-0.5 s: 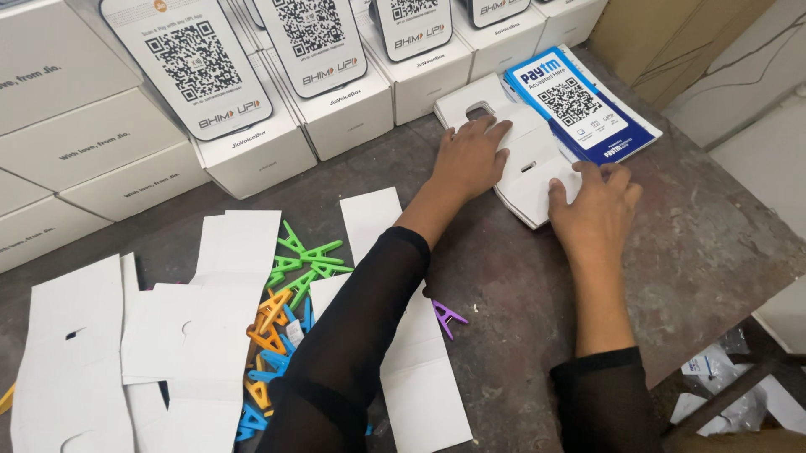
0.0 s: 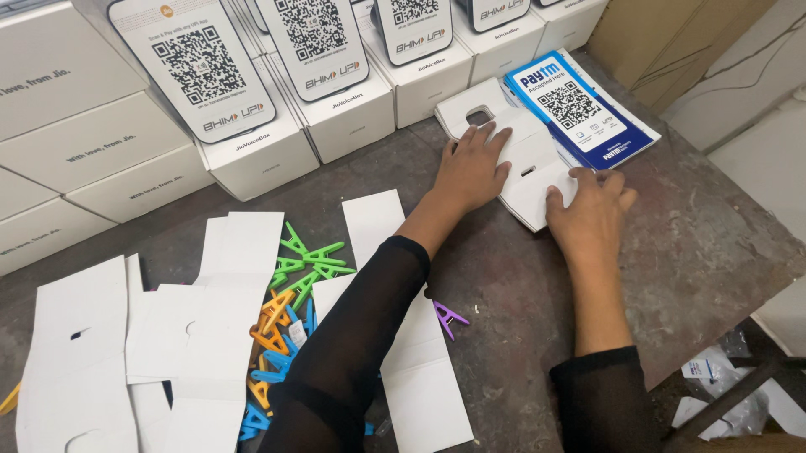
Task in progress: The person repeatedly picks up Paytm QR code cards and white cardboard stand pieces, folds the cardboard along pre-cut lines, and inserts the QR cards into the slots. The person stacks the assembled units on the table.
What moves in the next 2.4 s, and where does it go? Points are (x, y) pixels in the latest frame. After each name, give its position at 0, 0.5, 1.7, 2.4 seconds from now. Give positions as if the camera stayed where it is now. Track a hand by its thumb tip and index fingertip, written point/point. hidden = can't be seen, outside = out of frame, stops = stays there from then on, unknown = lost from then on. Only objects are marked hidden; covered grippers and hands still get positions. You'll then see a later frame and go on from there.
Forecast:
white cardboard stand piece with cut-outs: (79, 371) (79, 371) (87, 382) (123, 360)
left hand: (507, 166)/(506, 127) (513, 174)/(504, 135) (57, 345)/(31, 318) (63, 363)/(22, 342)
right hand: (552, 194)/(574, 174) (546, 184)/(566, 169) (262, 337)/(240, 314) (147, 394)/(100, 317)

